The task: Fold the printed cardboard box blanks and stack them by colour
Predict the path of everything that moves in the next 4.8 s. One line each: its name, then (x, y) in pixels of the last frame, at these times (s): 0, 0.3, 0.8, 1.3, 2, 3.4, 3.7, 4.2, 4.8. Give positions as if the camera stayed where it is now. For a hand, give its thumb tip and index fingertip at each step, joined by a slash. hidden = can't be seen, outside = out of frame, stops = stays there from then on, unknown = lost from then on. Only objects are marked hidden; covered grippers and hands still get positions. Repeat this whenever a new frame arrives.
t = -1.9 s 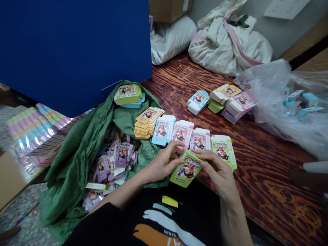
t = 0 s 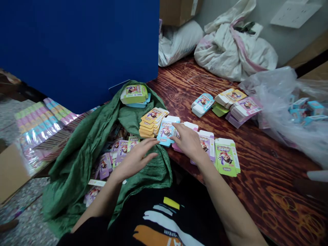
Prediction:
blue printed box: (167, 131) (166, 130) (171, 158) (177, 165) (183, 166) (129, 164) (127, 166) (124, 169) (124, 169)
purple printed box: (206, 144) (206, 144) (206, 144) (206, 144) (206, 144) (206, 144) (203, 146) (210, 144) (217, 139)
left hand: (157, 152)/(161, 142) (163, 150)/(168, 142) (182, 182)/(189, 161) (178, 154)/(186, 163) (178, 158)/(183, 149) (132, 148)/(135, 140) (160, 155)/(167, 144) (193, 169)/(194, 150) (146, 175)/(153, 172)
right hand: (172, 136)/(171, 126) (170, 132)/(168, 125) (176, 154)/(180, 166) (189, 153)/(182, 152) (195, 154)/(193, 151) (205, 150)/(202, 145) (202, 145)/(200, 135) (223, 143)/(223, 144) (229, 132)/(236, 134)

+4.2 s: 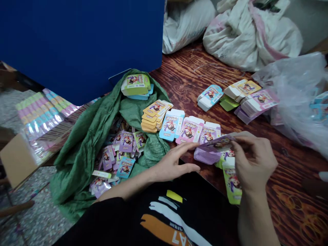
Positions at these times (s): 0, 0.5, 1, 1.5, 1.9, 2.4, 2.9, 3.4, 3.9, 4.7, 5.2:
purple printed box: (219, 142) (227, 137) (198, 161) (196, 162) (200, 161) (198, 168) (195, 168) (193, 171) (181, 170) hidden hidden
bunch of green box blanks: (233, 184) (233, 184) (233, 184) (233, 184) (233, 184) (233, 184) (233, 184) (233, 184) (237, 183) (256, 158) (213, 137)
left hand: (199, 169)/(201, 148) (148, 169)/(156, 167) (184, 160)/(191, 145) (195, 164)/(196, 162) (197, 155)/(198, 153) (190, 160)/(196, 153) (190, 163)/(196, 148) (189, 163)/(195, 149) (175, 158)/(179, 151) (160, 119)/(162, 110) (165, 117)/(161, 104)
right hand: (234, 141)/(234, 142) (241, 130)/(250, 132) (211, 149)/(210, 149) (218, 152)/(210, 153) (208, 155)/(204, 154) (207, 155)/(207, 150) (202, 156)/(202, 157) (205, 162)/(199, 161) (219, 171)/(217, 162) (237, 158)/(254, 144) (206, 143)/(216, 136)

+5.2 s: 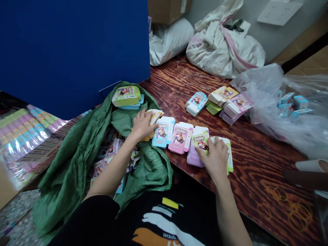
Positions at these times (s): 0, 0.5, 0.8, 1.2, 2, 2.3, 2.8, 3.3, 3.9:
bunch of green box blanks: (201, 140) (214, 143) (220, 149) (219, 149) (221, 154) stops
yellow printed box: (155, 115) (153, 118) (149, 121) (145, 120) (178, 173) (180, 166) (185, 164) (185, 170) (182, 174)
left hand: (156, 124)/(152, 113) (152, 124)/(147, 113) (152, 131)/(147, 117) (150, 129)/(144, 112) (183, 188)/(188, 180) (184, 168)/(188, 170) (180, 162)/(184, 148) (182, 165)/(182, 149) (180, 167)/(183, 148)
right hand: (196, 146)/(204, 139) (208, 148)/(217, 140) (213, 152)/(222, 143) (210, 151)/(214, 144) (188, 160)/(188, 174) (194, 156)/(186, 153) (195, 154)/(197, 153) (194, 157)/(190, 155) (191, 159)/(189, 161)

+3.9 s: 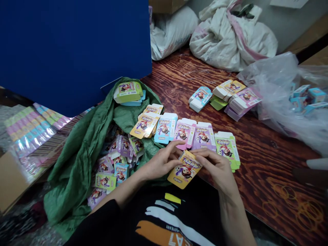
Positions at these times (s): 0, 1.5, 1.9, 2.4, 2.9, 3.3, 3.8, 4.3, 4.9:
yellow printed box: (185, 170) (110, 165) stops
yellow printed box: (145, 124) (144, 121) (168, 146) (175, 167) (182, 161) (182, 166) (178, 168) (178, 170) (173, 175)
left hand: (183, 163)/(186, 144) (149, 134)/(139, 112) (172, 162)/(169, 134) (181, 176)/(185, 171) (180, 154)/(181, 147) (178, 161)/(182, 151) (178, 162)/(182, 146) (177, 163)/(180, 145) (175, 167)/(183, 157)
right hand: (195, 156)/(192, 157) (181, 161)/(175, 159) (175, 143)/(175, 143) (190, 153)/(185, 161) (192, 150)/(192, 144) (191, 151)/(193, 150) (188, 154)/(187, 154) (190, 157)/(186, 156) (186, 166)/(179, 160)

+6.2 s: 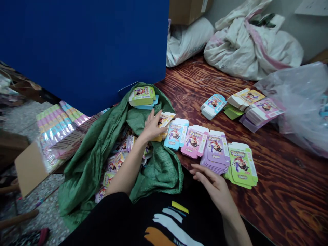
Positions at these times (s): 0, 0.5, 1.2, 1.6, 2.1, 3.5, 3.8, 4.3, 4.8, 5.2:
yellow printed box: (164, 121) (187, 151) (193, 169) (200, 169) (197, 171) (188, 181) (154, 169) (124, 168) stops
green printed box: (241, 163) (241, 163) (241, 163) (241, 163) (241, 163) (241, 163) (241, 163) (252, 164) (202, 166) (207, 180)
left hand: (165, 128)/(161, 111) (186, 170)/(196, 146) (203, 180)/(200, 176) (196, 162)/(196, 158) (193, 170)/(200, 159) (191, 174)/(198, 164) (154, 158)/(159, 150) (173, 157)/(177, 143) (211, 171)/(215, 168) (217, 202)/(218, 185)
right hand: (195, 172)/(189, 166) (195, 150)/(196, 148) (213, 161)/(201, 158) (209, 159)/(204, 157) (209, 162)/(211, 165) (199, 172)/(192, 168) (222, 165)/(221, 155) (237, 166)/(258, 156) (208, 175)/(206, 162) (217, 169)/(211, 178)

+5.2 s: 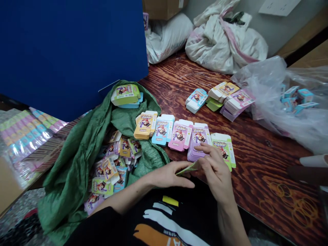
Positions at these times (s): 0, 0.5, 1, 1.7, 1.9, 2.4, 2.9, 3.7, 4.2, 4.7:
green printed box: (188, 169) (184, 167) (190, 168) (181, 169) (182, 171) (179, 174) (135, 165) (128, 159) (128, 159) (116, 148)
green printed box: (223, 149) (223, 149) (223, 149) (223, 149) (223, 149) (223, 149) (223, 149) (241, 148) (234, 148) (226, 147)
left hand: (200, 187)/(201, 172) (193, 172)/(192, 169) (186, 165)/(187, 152) (182, 166)/(184, 149) (181, 168)/(183, 149) (179, 168)/(187, 157) (137, 154)/(142, 145) (159, 175)/(161, 177) (123, 155)/(118, 144) (112, 148)/(107, 147)
right hand: (198, 157)/(194, 166) (201, 162)/(192, 156) (202, 158)/(205, 156) (191, 156)/(192, 157) (190, 154)/(190, 155) (192, 166)/(187, 163) (217, 154)/(220, 145) (230, 162)/(239, 148) unknown

